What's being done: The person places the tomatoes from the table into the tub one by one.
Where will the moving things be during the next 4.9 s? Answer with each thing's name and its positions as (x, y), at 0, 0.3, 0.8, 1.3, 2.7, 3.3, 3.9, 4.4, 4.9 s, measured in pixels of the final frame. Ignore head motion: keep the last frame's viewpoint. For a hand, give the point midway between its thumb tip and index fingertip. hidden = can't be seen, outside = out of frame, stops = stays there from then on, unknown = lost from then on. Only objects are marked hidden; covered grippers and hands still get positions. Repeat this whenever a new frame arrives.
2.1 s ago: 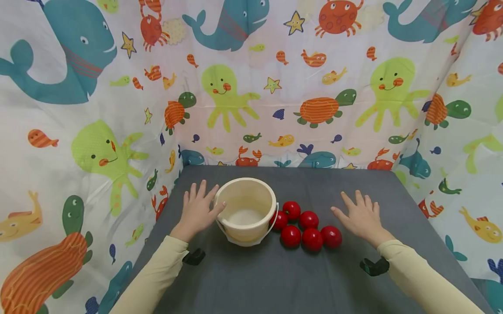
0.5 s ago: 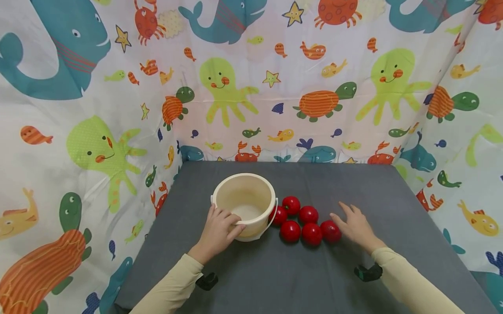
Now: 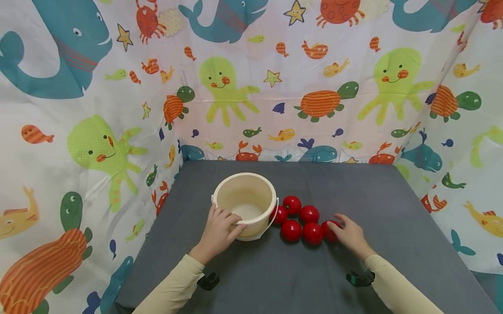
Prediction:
red tomato: (331, 230) (331, 230) (332, 231) (333, 231) (305, 174) (263, 183) (243, 199) (241, 205) (242, 206)
right hand: (332, 218) (330, 221) (330, 223) (331, 221) (306, 164) (262, 175) (241, 191) (239, 198) (239, 199)

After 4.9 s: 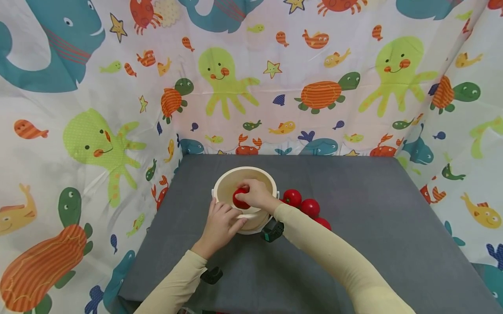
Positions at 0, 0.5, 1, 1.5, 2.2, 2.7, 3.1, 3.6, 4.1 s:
red tomato: (242, 197) (249, 212) stops
right hand: (239, 190) (240, 189) (242, 186) (270, 166) (342, 165) (346, 186) (338, 201) (325, 215) (318, 218)

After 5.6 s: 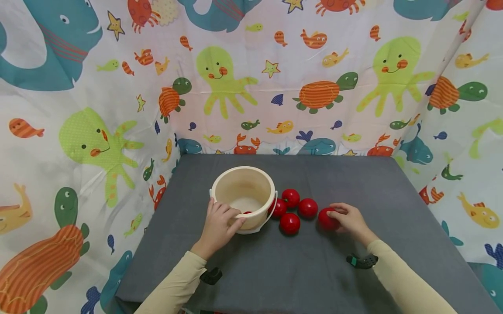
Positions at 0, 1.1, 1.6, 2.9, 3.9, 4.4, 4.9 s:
red tomato: (329, 219) (306, 172) (280, 170) (243, 194) (241, 197) (248, 203) (248, 203)
right hand: (329, 209) (307, 164) (281, 161) (241, 186) (239, 189) (240, 189) (255, 178)

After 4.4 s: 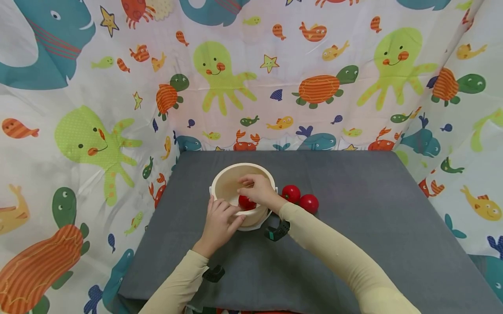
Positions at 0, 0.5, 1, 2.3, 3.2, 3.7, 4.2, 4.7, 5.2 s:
right hand: (240, 186) (254, 175) (314, 164) (335, 194) (310, 197) (308, 195) (308, 196) (311, 196) (319, 189)

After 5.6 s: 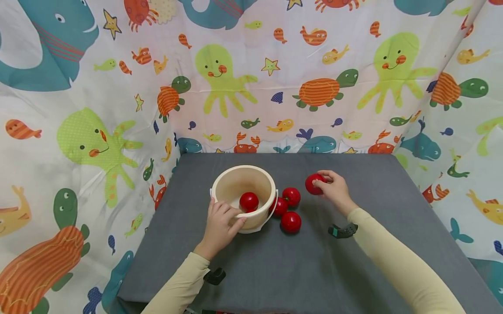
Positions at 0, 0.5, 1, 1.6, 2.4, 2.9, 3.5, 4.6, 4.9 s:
red tomato: (315, 184) (299, 169) (270, 163) (244, 175) (237, 191) (236, 195) (239, 209) stops
right hand: (316, 176) (301, 161) (271, 156) (245, 169) (237, 184) (237, 186) (238, 185) (287, 164) (309, 165)

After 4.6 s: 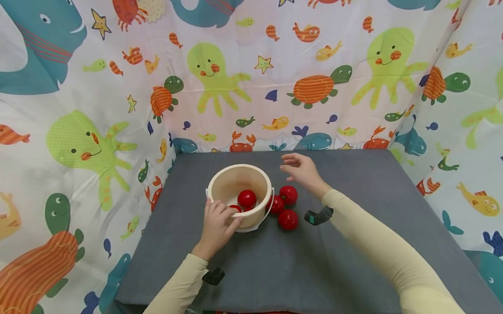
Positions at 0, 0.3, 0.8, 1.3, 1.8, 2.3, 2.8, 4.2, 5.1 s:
red tomato: (288, 220) (288, 220) (288, 220) (288, 220) (288, 220) (288, 220) (287, 220) (292, 219) (311, 192)
right hand: (282, 163) (304, 163) (319, 172) (319, 186) (309, 198) (299, 207) (288, 209) (294, 209) (312, 183)

